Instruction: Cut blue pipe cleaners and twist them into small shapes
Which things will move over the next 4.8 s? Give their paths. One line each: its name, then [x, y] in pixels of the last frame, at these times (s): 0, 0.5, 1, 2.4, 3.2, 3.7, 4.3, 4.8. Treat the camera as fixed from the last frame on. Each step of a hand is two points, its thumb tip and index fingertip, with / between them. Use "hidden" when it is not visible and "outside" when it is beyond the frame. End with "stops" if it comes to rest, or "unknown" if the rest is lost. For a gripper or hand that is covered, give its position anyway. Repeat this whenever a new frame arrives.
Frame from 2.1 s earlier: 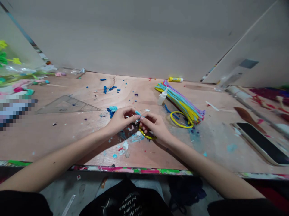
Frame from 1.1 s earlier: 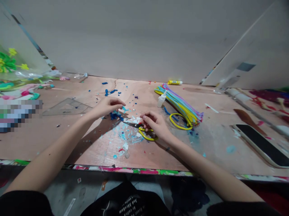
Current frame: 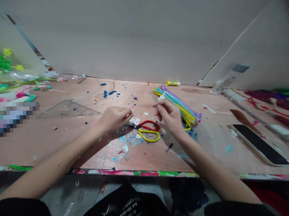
bundle of colorful pipe cleaners: [180, 104] [173, 97] [177, 93] [163, 85] [179, 109] stops
light blue pipe cleaner: hidden hidden hidden [128, 83] [129, 49] [143, 85] [138, 90] [144, 91]
left hand: [132, 115]/[130, 117] [131, 117]/[129, 119] [131, 116]/[129, 119] [102, 83]/[103, 86] [96, 79]/[96, 84] [110, 89]/[109, 92] [109, 89]/[109, 93] [137, 115]/[136, 117]
right hand: [157, 105]/[154, 108] [174, 104]/[180, 100] [182, 101]/[187, 95] [176, 98]/[176, 86] [177, 107]/[183, 103] [168, 98]/[165, 89] [157, 106]/[152, 111] [148, 111]/[145, 119]

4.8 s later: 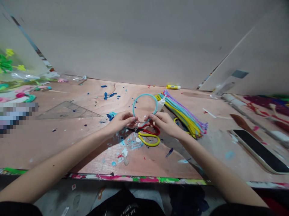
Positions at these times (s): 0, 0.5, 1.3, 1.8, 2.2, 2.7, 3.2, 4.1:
light blue pipe cleaner: [145, 94] [143, 98] [144, 99] [145, 100] [134, 85] [117, 71] [124, 79] [138, 94]
scissors with red and yellow handles: [144, 133] [144, 133] [144, 133] [144, 133] [144, 133] [145, 131] [166, 107] [157, 115]
left hand: [137, 118]/[136, 121] [142, 124]/[140, 124] [142, 125]/[138, 126] [142, 129]/[138, 127] [135, 117]/[132, 116] [124, 103]/[121, 101] [126, 109]/[125, 109] [132, 117]/[134, 119]
right hand: [149, 114]/[145, 122] [144, 117]/[146, 126] [144, 117]/[145, 123] [145, 116]/[145, 121] [144, 132]/[149, 128] [149, 133]/[152, 131] [157, 110]/[157, 108] [169, 104]/[147, 125]

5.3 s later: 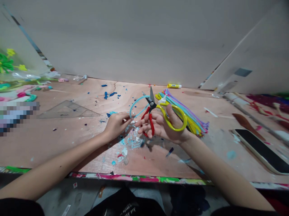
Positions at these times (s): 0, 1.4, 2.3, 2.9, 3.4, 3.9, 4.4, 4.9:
light blue pipe cleaner: [139, 99] [132, 106] [138, 101] [142, 116] [143, 117] [143, 110] [142, 109] [137, 126]
light blue pipe cleaner half: hidden [145, 117] [150, 116] [144, 131] stops
scissors with red and yellow handles: [158, 111] [166, 108] [145, 134] stops
left hand: [131, 119]/[133, 121] [133, 120]/[134, 123] [135, 125]/[135, 126] [130, 129]/[127, 134] [131, 120]/[134, 121] [133, 115]/[134, 116] [139, 121]/[139, 121] [143, 122]/[142, 128]
right hand: [167, 101]/[146, 122] [176, 91]/[160, 110] [148, 136]/[146, 132] [154, 114]/[151, 109] [156, 113]/[155, 115] [149, 118]/[149, 120] [146, 118]/[145, 118] [149, 119]/[145, 120]

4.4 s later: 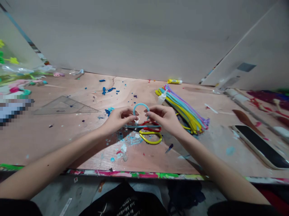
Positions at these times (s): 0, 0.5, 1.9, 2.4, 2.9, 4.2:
light blue pipe cleaner: [141, 104] [136, 122] [138, 111] stops
left hand: [138, 117]/[138, 117] [142, 118]/[141, 124] [138, 113]/[141, 115] [137, 110]/[140, 111] [141, 115]/[145, 113] [140, 115]/[135, 111]
right hand: [146, 113]/[144, 114] [148, 115]/[145, 117] [145, 115]/[144, 119] [142, 118]/[141, 123] [138, 118]/[141, 128] [142, 118]/[139, 118]

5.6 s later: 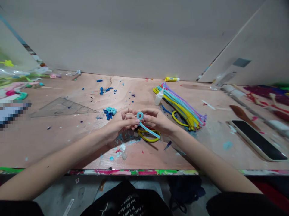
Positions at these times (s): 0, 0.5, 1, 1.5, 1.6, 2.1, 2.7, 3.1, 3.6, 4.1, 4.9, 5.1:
light blue pipe cleaner: [142, 124] [141, 122] [134, 113] [136, 114] [136, 114] [136, 113] [137, 113] [137, 113] [135, 113] [140, 126] [140, 125] [137, 116]
left hand: [142, 121]/[137, 115] [142, 118]/[137, 114] [137, 113]/[133, 111] [137, 112]/[135, 110] [137, 113]/[136, 108] [137, 114]/[135, 113] [136, 113]/[136, 111] [137, 113]/[135, 114] [138, 112]/[132, 116] [145, 119]/[139, 121] [144, 119]/[138, 120] [137, 109]/[131, 111]
right hand: [142, 118]/[136, 114] [141, 114]/[139, 113] [134, 120]/[137, 130] [132, 122]/[135, 132] [132, 123]/[136, 132] [136, 118]/[140, 128] [135, 119]/[135, 127] [134, 120]/[134, 127] [134, 120]/[135, 127] [140, 119]/[139, 117] [141, 115]/[139, 114] [137, 119]/[137, 113]

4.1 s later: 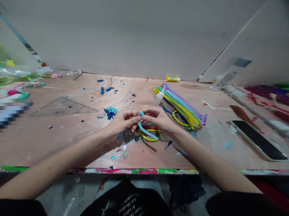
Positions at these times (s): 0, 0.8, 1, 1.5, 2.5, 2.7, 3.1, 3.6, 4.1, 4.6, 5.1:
light blue pipe cleaner: [141, 125] [141, 124] [139, 116] [140, 118] [145, 111] [145, 110] [146, 107] [146, 107] [146, 108] [146, 108] [147, 106]
left hand: [146, 119]/[140, 121] [145, 119]/[139, 119] [138, 109]/[132, 111] [140, 111]/[134, 113] [142, 118]/[136, 119] [143, 119]/[138, 119] [144, 120]/[140, 119] [146, 119]/[140, 119] [144, 117]/[139, 117] [144, 117]/[139, 115] [144, 116]/[140, 114]
right hand: [141, 119]/[140, 117] [143, 115]/[140, 114] [139, 118]/[138, 113] [141, 120]/[138, 118] [141, 114]/[140, 114] [141, 112]/[140, 113] [141, 111]/[141, 112] [141, 111]/[141, 112] [141, 111]/[140, 113] [143, 110]/[139, 110] [143, 107]/[144, 110]

